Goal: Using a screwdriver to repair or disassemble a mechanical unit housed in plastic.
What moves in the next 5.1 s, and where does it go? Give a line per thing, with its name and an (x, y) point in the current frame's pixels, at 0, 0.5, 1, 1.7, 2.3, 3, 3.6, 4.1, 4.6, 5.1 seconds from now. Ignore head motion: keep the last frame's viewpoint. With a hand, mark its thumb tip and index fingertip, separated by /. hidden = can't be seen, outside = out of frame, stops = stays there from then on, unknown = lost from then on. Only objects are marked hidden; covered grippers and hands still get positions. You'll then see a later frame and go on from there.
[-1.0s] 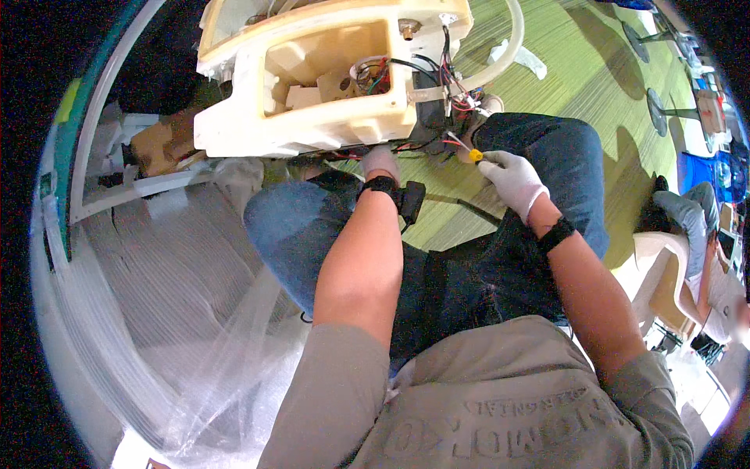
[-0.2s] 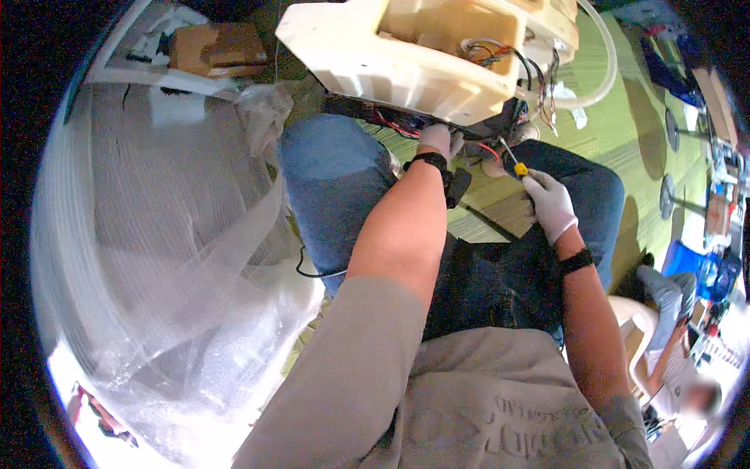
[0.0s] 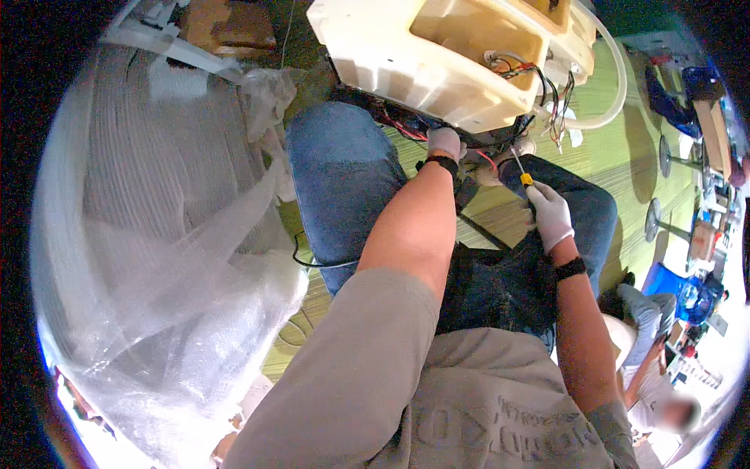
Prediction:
yellow-handled screwdriver: (526, 179) (537, 183) (525, 180) (526, 183) (539, 190) (504, 178) (525, 183) (527, 183) (535, 187) (525, 187)
left hand: (462, 149)/(450, 150) (480, 149)/(473, 153) (471, 138)/(477, 145) (487, 141)/(482, 146) (495, 142)/(497, 147) (462, 142)/(462, 145) (475, 149)/(465, 147) (481, 145)/(473, 149) (489, 146)/(490, 150) (486, 156)/(480, 154)
right hand: (530, 190)/(527, 186) (540, 192)/(539, 189) (527, 189)/(527, 185) (527, 191)/(528, 187) (540, 197)/(540, 194) (506, 185)/(506, 181) (527, 190)/(526, 188) (528, 192)/(528, 189) (537, 193)/(537, 190) (527, 194)/(529, 190)

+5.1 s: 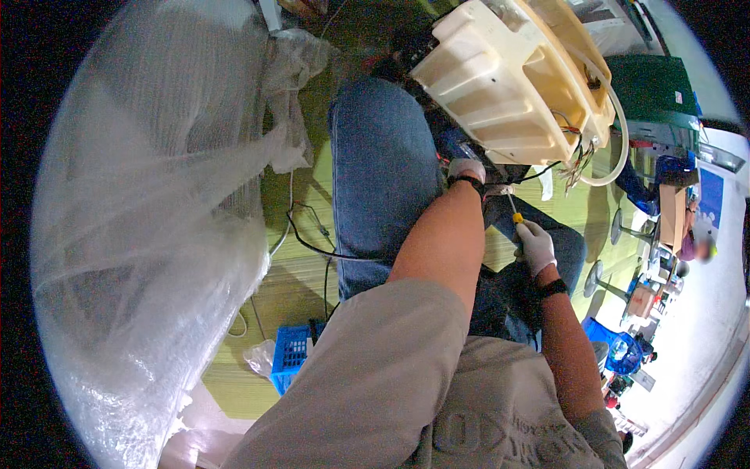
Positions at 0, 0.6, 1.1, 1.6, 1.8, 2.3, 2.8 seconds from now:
left hand: (477, 186)/(470, 183) (486, 168)/(492, 171) (496, 172)/(500, 177) (465, 176)/(455, 170) (477, 178)/(469, 173) (482, 179)/(471, 173) (486, 178)/(476, 171)

